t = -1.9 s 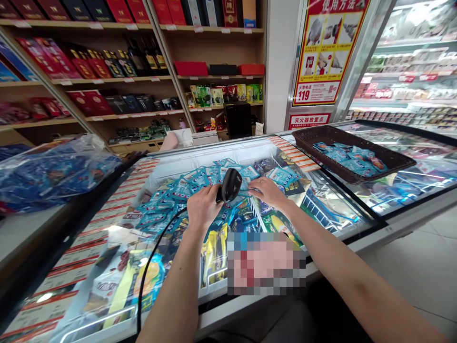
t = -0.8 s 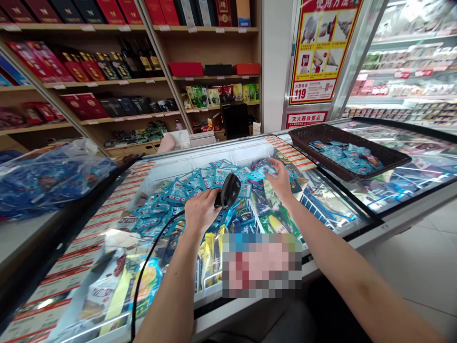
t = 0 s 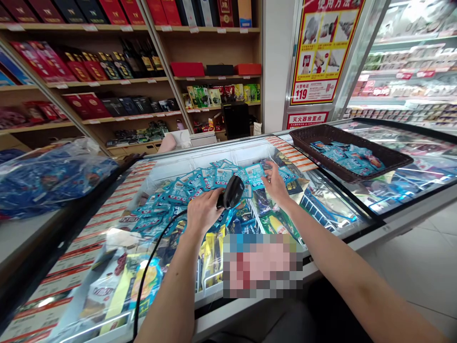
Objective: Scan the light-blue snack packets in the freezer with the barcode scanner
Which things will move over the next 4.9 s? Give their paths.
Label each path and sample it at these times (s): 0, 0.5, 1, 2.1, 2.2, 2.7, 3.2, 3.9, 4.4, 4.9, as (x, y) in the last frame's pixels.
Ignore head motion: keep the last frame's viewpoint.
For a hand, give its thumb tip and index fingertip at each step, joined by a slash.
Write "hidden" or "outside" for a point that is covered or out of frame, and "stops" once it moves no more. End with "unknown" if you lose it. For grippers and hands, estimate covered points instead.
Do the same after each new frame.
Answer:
light-blue snack packet: (256, 174) (256, 179) (257, 180) (274, 175) (276, 174) (280, 175) stops
light-blue snack packet: hidden hidden hidden hidden hidden (244, 189) (247, 188) (255, 179) stops
left hand: (222, 203)/(223, 192) (224, 207)/(228, 197) (226, 208)/(228, 199) (222, 204)/(222, 195) (221, 203)/(220, 195) (215, 202)/(214, 193) (217, 201)/(215, 193) (221, 204)/(223, 194) (224, 207)/(227, 197) (227, 208)/(230, 198)
right hand: (264, 177)/(263, 164) (263, 175)/(258, 170) (264, 175)/(259, 170) (271, 179)/(275, 173) (275, 178)/(278, 172) (250, 194)/(247, 185) (248, 198)/(253, 182) (260, 183)/(261, 179) stops

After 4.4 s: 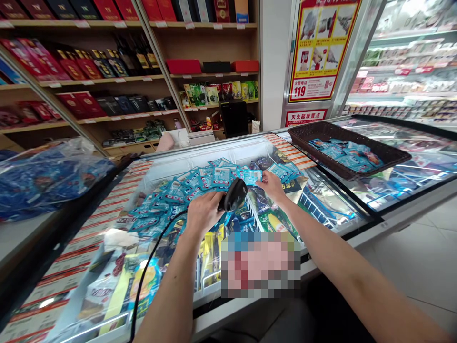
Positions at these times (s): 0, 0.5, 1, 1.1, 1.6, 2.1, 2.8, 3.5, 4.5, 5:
black corded barcode scanner: (234, 194) (237, 195) (226, 190) (226, 190) (222, 189) (222, 190) (228, 191) (232, 193) (235, 195) (228, 192)
light-blue snack packet: (252, 176) (252, 177) (263, 171) (266, 170) (273, 172) (276, 171) (276, 171) (276, 171) (276, 171) hidden
light-blue snack packet: hidden hidden hidden hidden (244, 176) (244, 176) (251, 183) (249, 177) (248, 179) (252, 177)
left hand: (221, 206)/(225, 196) (224, 207)/(228, 197) (216, 202)/(216, 193) (215, 202)/(216, 193) (214, 201)/(213, 193) (214, 202)/(213, 193) (217, 203)/(218, 193) (219, 207)/(222, 195) (221, 207)/(225, 197) (217, 204)/(219, 194)
right hand: (256, 182)/(259, 179) (256, 181)/(259, 179) (268, 177)/(274, 165) (272, 176)/(279, 165) (267, 177)/(268, 173) (248, 189)/(246, 180) (255, 183)/(260, 181) (256, 180)/(260, 180) (255, 182)/(259, 182) (263, 177)/(265, 174)

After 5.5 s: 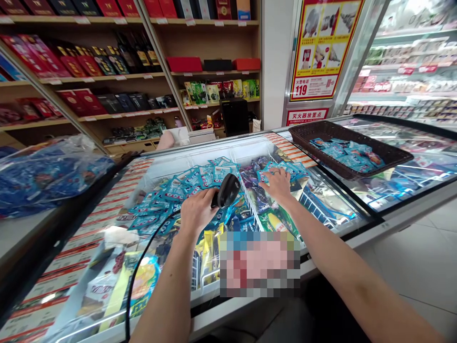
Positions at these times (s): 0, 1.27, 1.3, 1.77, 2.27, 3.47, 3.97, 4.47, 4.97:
black corded barcode scanner: (227, 191) (199, 188) (200, 189) (201, 189) (205, 190) (218, 194) stops
light-blue snack packet: hidden (223, 176) (223, 176) (224, 176) hidden (236, 176) (236, 177) (236, 177) (240, 171)
left hand: (216, 203)/(218, 193) (192, 203)/(191, 193) (193, 203)/(191, 193) (193, 202)/(192, 193) (196, 204)/(195, 194) (209, 206)/(209, 196) stops
right hand: (262, 181)/(265, 174) (235, 183)/(236, 177) (234, 183)/(234, 176) (220, 185)/(231, 170) unknown

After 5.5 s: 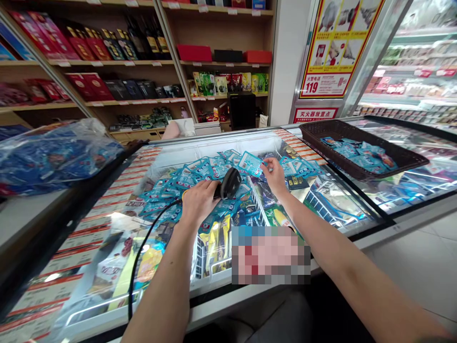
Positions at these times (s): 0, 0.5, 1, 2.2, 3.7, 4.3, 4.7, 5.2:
light-blue snack packet: (251, 164) (269, 167) (269, 167) (269, 167) hidden hidden hidden hidden
light-blue snack packet: hidden (240, 190) (240, 190) (247, 186) (254, 171) (262, 170) (267, 171) hidden
right hand: (263, 165)/(265, 162) (275, 166)/(276, 159) (239, 196)/(251, 187) (253, 190)/(256, 179) (261, 167)/(261, 165) (270, 166)/(271, 161) (261, 175)/(261, 167) (267, 172)/(267, 164)

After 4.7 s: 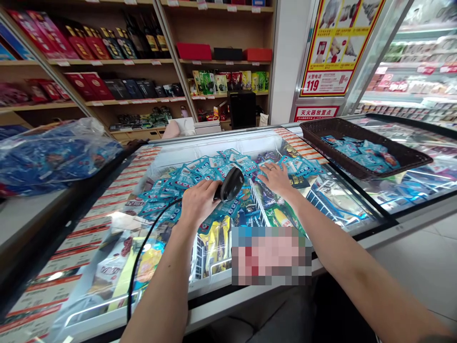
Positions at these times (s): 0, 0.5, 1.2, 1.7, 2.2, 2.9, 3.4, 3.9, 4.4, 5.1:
light-blue snack packet: hidden hidden (257, 171) (258, 173) (255, 167) (255, 166) (252, 168) (252, 168) (266, 166) (275, 164)
right hand: (261, 174)/(261, 167) (267, 171)/(267, 164) (253, 175)/(256, 175) (253, 180)/(265, 164) (259, 167)/(261, 162) (259, 167)/(260, 163) (256, 169)/(258, 166) (256, 169)/(258, 166) (271, 164)/(274, 154) (266, 170)/(268, 163)

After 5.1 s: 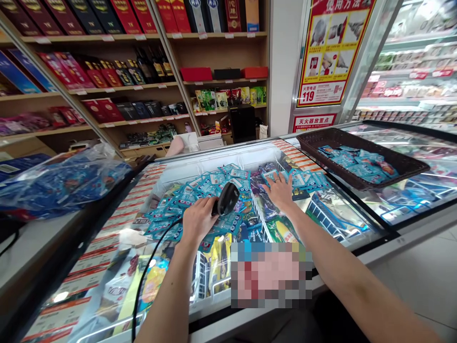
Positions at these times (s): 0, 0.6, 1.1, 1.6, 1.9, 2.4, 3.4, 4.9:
black corded barcode scanner: (227, 199) (217, 198) (218, 198) (221, 198) (225, 200) (228, 203) (232, 203) (219, 198)
light-blue snack packet: hidden (237, 185) (242, 188) (253, 184) (254, 182) (254, 183) (254, 183) (270, 182)
left hand: (217, 210)/(218, 201) (207, 209)/(208, 200) (209, 210)/(209, 201) (211, 211)/(211, 201) (214, 212)/(215, 202) (217, 213)/(220, 204) (219, 215)/(222, 204) (211, 210)/(210, 201)
right hand: (265, 185)/(267, 177) (241, 190)/(243, 179) (249, 188)/(250, 179) (257, 191)/(261, 185) (261, 188)/(262, 186) (261, 188)/(262, 185) (261, 188)/(261, 185) (260, 191)/(259, 183)

